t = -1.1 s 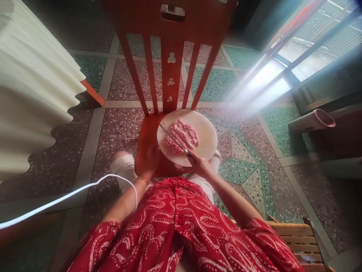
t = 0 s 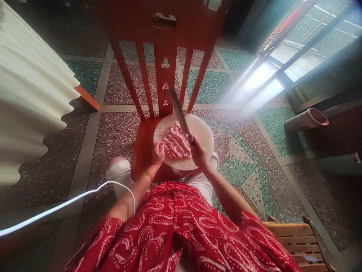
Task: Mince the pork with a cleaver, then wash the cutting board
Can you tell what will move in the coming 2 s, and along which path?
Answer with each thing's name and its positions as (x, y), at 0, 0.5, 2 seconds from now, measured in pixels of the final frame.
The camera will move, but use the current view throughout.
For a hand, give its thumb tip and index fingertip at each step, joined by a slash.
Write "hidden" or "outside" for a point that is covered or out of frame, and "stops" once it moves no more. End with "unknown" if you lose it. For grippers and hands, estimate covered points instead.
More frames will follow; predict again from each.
steel cleaver with dark handle: (180, 116) (177, 133) (184, 146)
left hand: (161, 146)/(163, 146) (162, 145)/(164, 145) (172, 132)/(170, 138)
right hand: (191, 149)/(190, 139) (190, 149)/(189, 142) (209, 133)/(210, 134)

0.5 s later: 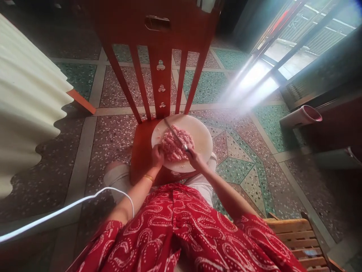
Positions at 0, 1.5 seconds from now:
steel cleaver with dark handle: (176, 135) (183, 148)
left hand: (160, 148)/(162, 148) (170, 135)/(169, 141)
right hand: (189, 152)/(187, 144) (208, 135)/(209, 135)

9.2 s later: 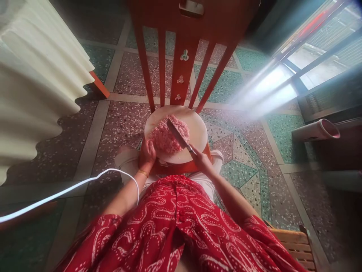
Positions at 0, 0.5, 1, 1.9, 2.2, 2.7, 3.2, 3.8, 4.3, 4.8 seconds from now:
steel cleaver with dark handle: (179, 135) (182, 124) (192, 107) (186, 114) (182, 125) (188, 110) (181, 107) (173, 127) (174, 126) (174, 124)
right hand: (192, 154)/(189, 145) (196, 147)/(194, 137) (202, 141)/(201, 130) (198, 147)/(197, 136) (198, 148)/(195, 138) (202, 142)/(200, 131) (194, 139)/(193, 127) (183, 140)/(182, 133) (184, 139)/(182, 132) (189, 144)/(187, 135)

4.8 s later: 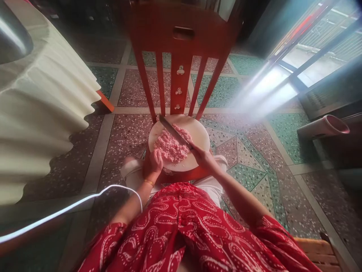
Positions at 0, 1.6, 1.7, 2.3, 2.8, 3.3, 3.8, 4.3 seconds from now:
steel cleaver with dark handle: (175, 133) (180, 153) (181, 149) (188, 135) (185, 151) (184, 147) (179, 146) (175, 148)
right hand: (191, 151)/(188, 143) (194, 169)/(191, 160) (197, 169)/(193, 159) (204, 163)/(201, 154) (200, 165)/(197, 158) (197, 161)/(195, 155) (191, 164)/(189, 157) (194, 169)/(190, 159)

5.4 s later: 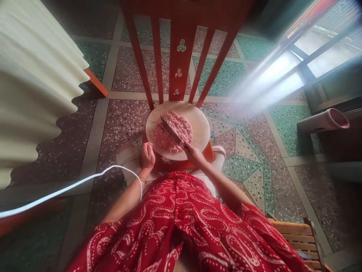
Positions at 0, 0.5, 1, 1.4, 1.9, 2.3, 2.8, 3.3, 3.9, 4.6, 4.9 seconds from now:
steel cleaver with dark handle: (173, 132) (179, 129) (184, 117) (183, 125) (190, 115) (184, 116) (189, 111) (198, 109) (189, 133) (193, 111) (187, 130)
left hand: (149, 146)/(152, 146) (158, 143)/(160, 144) (158, 143)/(160, 144) (158, 143)/(159, 143) (158, 143)/(159, 143) (158, 143)/(160, 144) (158, 143)/(160, 143) (159, 142)/(161, 143) (159, 142)/(161, 143) (161, 148)/(163, 148) (161, 148)/(163, 148)
right hand: (187, 147)/(185, 137) (190, 144)/(187, 135) (197, 138)/(195, 129) (195, 140)/(192, 134) (201, 132)/(198, 126) (194, 129)/(191, 124) (202, 130)/(198, 124) (209, 142)/(208, 132) (200, 150)/(198, 141) (207, 149)/(205, 137) (200, 151)/(197, 143)

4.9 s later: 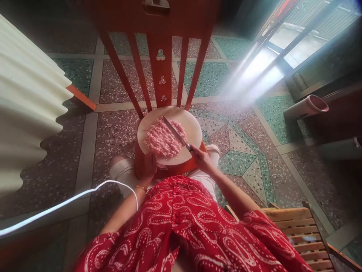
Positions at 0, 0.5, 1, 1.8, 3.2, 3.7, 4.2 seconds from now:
steel cleaver with dark handle: (176, 134) (170, 128) (167, 120) (161, 120) (164, 101) (163, 103) (163, 128)
right hand: (192, 153)/(188, 146) (190, 154)/(186, 144) (188, 154)/(185, 142) (179, 145)/(176, 134) (182, 136)/(180, 125) (178, 131)/(176, 122) (175, 138)/(172, 132)

